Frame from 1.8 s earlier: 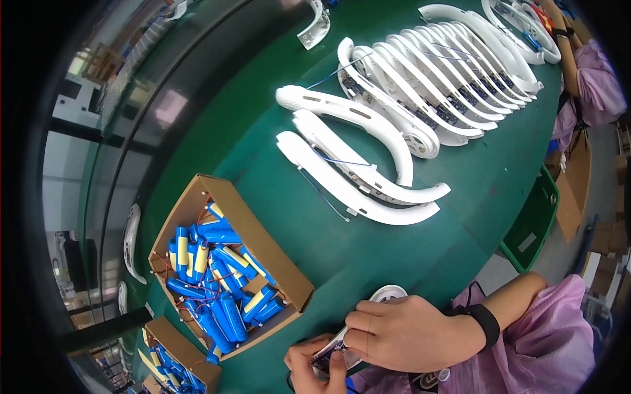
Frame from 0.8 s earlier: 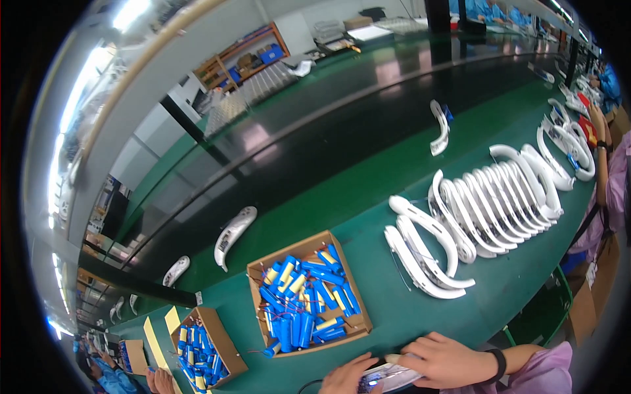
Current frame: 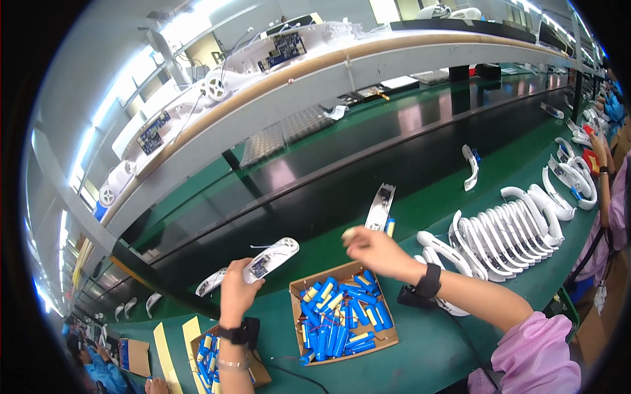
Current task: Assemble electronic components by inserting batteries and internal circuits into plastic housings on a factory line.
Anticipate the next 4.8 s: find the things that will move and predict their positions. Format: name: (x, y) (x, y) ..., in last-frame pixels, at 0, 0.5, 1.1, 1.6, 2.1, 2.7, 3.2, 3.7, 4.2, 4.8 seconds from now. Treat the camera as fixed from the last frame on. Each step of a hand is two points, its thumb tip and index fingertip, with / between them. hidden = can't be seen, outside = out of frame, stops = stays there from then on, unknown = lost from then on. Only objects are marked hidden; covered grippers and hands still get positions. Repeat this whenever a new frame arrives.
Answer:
white curved housing with circuit board: (268, 261) (344, 389) (398, 367) (401, 369) (401, 367) (400, 369) (402, 365) (397, 379) stops
left hand: (260, 284)/(251, 262) outside outside/(388, 387) (386, 389)/(381, 371) (388, 387)/(380, 372) (384, 388)/(377, 376) (395, 382)/(383, 373) (396, 386)/(384, 373) (394, 389)/(390, 371) (386, 390)/(386, 376)
right hand: (349, 249)/(346, 239) (335, 320)/(336, 323) (404, 393)/(410, 390) (404, 376)/(411, 371) (400, 379)/(409, 374) (400, 379)/(410, 376) (408, 374)/(409, 367) (393, 372)/(394, 366) (410, 384)/(409, 378) (415, 383)/(411, 378)

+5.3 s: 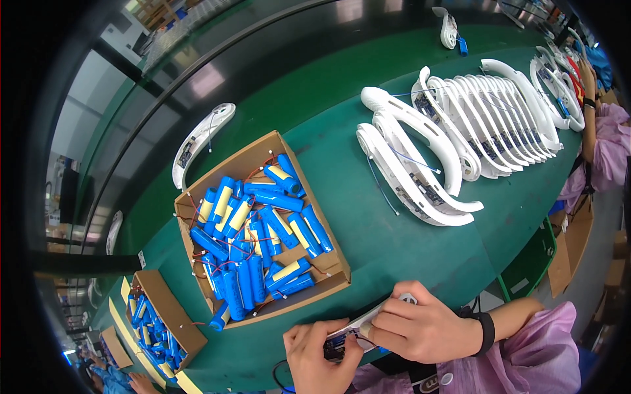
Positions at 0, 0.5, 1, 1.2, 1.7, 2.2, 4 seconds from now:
white curved housing with circuit board: (363, 330) (354, 333) (353, 350) (348, 359) (334, 376) (337, 373) (407, 18)
blue cylindrical battery: (385, 349) (369, 346) (353, 344) (346, 342) stops
white curved housing with circuit board: (198, 140) (198, 140) (198, 140) (198, 140) (198, 140) (198, 140) (357, 348)
left hand: (351, 341)/(346, 324) (351, 334)/(345, 332) (358, 341)/(348, 343) (353, 352)/(345, 354) (348, 385)/(341, 365) (350, 374)/(344, 358) (338, 375)/(326, 340)
right hand: (382, 339)/(378, 332) (378, 348)/(368, 327) (378, 358)/(349, 331) (382, 355)/(349, 339) (381, 383)/(347, 370) (385, 370)/(353, 359) (392, 368)/(382, 360)

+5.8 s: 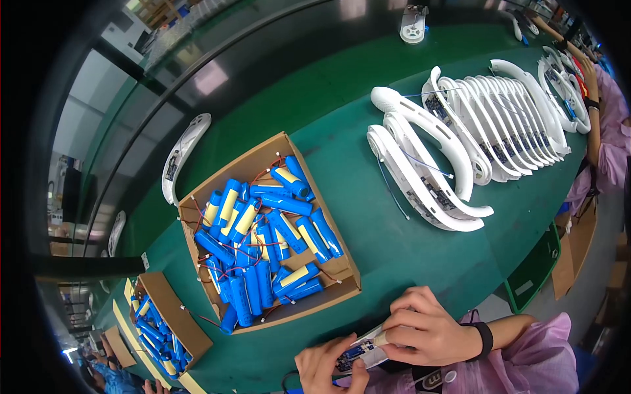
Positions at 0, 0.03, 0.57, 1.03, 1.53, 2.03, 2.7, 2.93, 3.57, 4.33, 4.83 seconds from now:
white curved housing with circuit board: (365, 350) (365, 348) (367, 342) (379, 343) (371, 333) (363, 342) (360, 342) (360, 342) (376, 327) stops
blue cylindrical battery: (296, 279) (296, 279) (296, 279) (296, 279) (300, 283) (377, 317) (422, 351) (426, 369) hidden hidden hidden
left hand: (357, 363)/(351, 337) (356, 362)/(351, 336) (366, 348)/(362, 326) (376, 340)/(368, 336) (369, 336)/(364, 328) (382, 335)/(351, 310) (388, 363)/(378, 362) (374, 372)/(368, 372) (353, 345)/(348, 319) (357, 348)/(351, 327) (360, 346)/(352, 329)
right hand: (385, 348)/(388, 340) (385, 347)/(388, 340) (383, 347)/(381, 339) (398, 338)/(396, 322) (351, 303)/(350, 287) (430, 329)/(414, 341) (406, 358)/(397, 323) (395, 380)/(388, 372) (382, 335)/(386, 328) stops

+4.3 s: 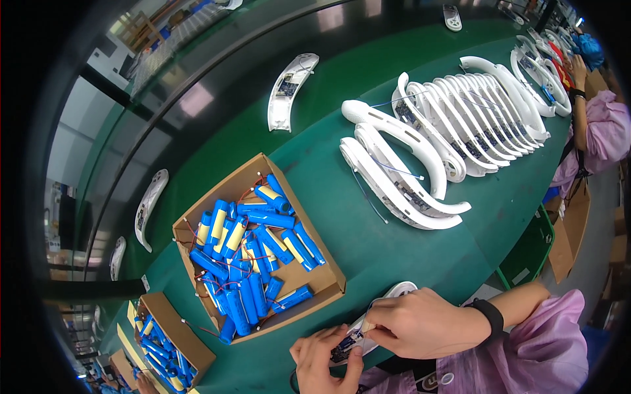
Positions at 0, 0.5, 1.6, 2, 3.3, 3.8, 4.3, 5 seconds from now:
white curved housing with circuit board: (365, 330) (366, 330) (352, 344) (322, 296) (396, 16) stops
blue cylindrical battery: hidden hidden hidden (449, 299) (418, 34) stops
white curved housing with circuit board: (288, 90) (288, 90) (288, 90) (288, 90) (349, 206) (378, 207) stops
white curved housing with circuit board: (149, 206) (149, 206) (149, 206) (149, 206) (262, 348) (360, 337) (373, 333) (367, 334)
left hand: (353, 351)/(345, 330) (356, 349)/(346, 333) (354, 341)/(323, 333) (214, 382)/(198, 373) (275, 374)/(228, 335) (348, 366)/(332, 336) (369, 362)/(359, 357) (372, 357)/(346, 332)
right hand: (374, 332)/(383, 329) (373, 336)/(381, 331) (385, 345)/(355, 329) (400, 289)/(365, 231) (398, 253)/(375, 216) (405, 353)/(378, 358) (389, 354)/(376, 350) (381, 348)/(381, 338)

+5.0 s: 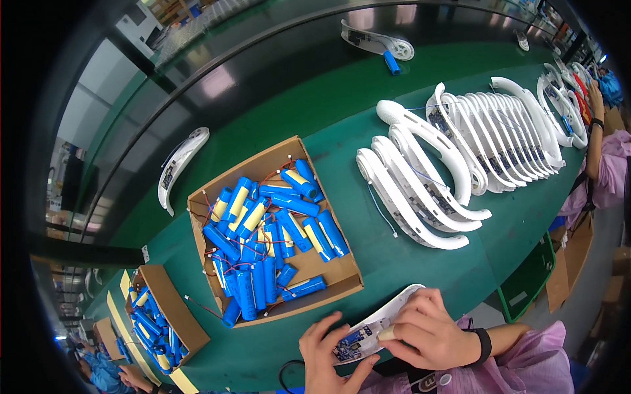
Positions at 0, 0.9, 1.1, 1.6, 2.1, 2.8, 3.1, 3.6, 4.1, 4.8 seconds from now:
white curved housing with circuit board: (373, 332) (376, 326) (378, 327) (370, 336) (374, 333) (378, 340) (382, 323) (375, 335) (370, 358) (380, 324)
blue cylindrical battery: (293, 230) (293, 230) (293, 230) (293, 230) (293, 230) (293, 230) (289, 226) (281, 217) hidden hidden
left hand: (372, 357)/(352, 329) (365, 348)/(360, 342) (366, 349)/(360, 337) (366, 351)/(343, 315) (368, 343)/(362, 320) (374, 330)/(366, 326) (377, 324)/(366, 313) (363, 328)/(355, 315) (358, 343)/(355, 344) (355, 329)/(357, 312)
right hand: (383, 348)/(385, 338) (379, 350)/(382, 339) (382, 351)/(385, 338) (388, 336)/(388, 328) (386, 333)/(389, 327) (398, 328)/(396, 314) (276, 238)/(270, 229) (256, 254)/(263, 239) (383, 341)/(378, 337) (383, 324)/(389, 317)

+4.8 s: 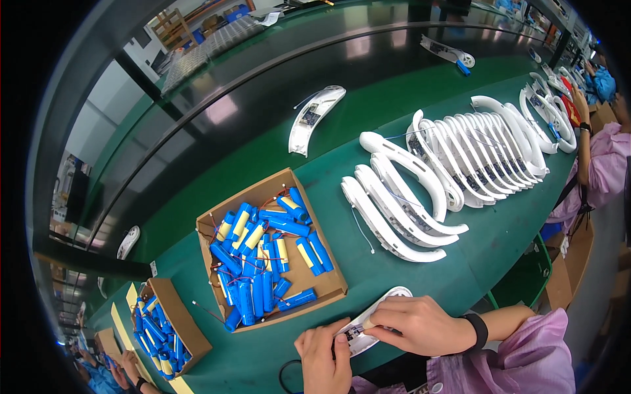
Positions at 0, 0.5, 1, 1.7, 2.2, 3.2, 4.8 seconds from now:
white curved housing with circuit board: (363, 329) (369, 321) (383, 325) (215, 189) (193, 147) stops
white curved housing with circuit board: (312, 117) (312, 117) (312, 117) (341, 96) (411, 260) (354, 346) (360, 351)
left hand: (344, 336)/(346, 321) (362, 335)/(348, 324) (361, 335)/(351, 325) (200, 168)/(207, 191) (357, 300)/(337, 270) (345, 352)/(339, 341) (362, 343)/(353, 337)
right hand: (370, 332)/(376, 326) (369, 332)/(377, 325) (405, 289)/(403, 272) (340, 86)/(362, 65) (406, 287)/(442, 207) (361, 344)/(357, 336) (355, 334)/(353, 318)

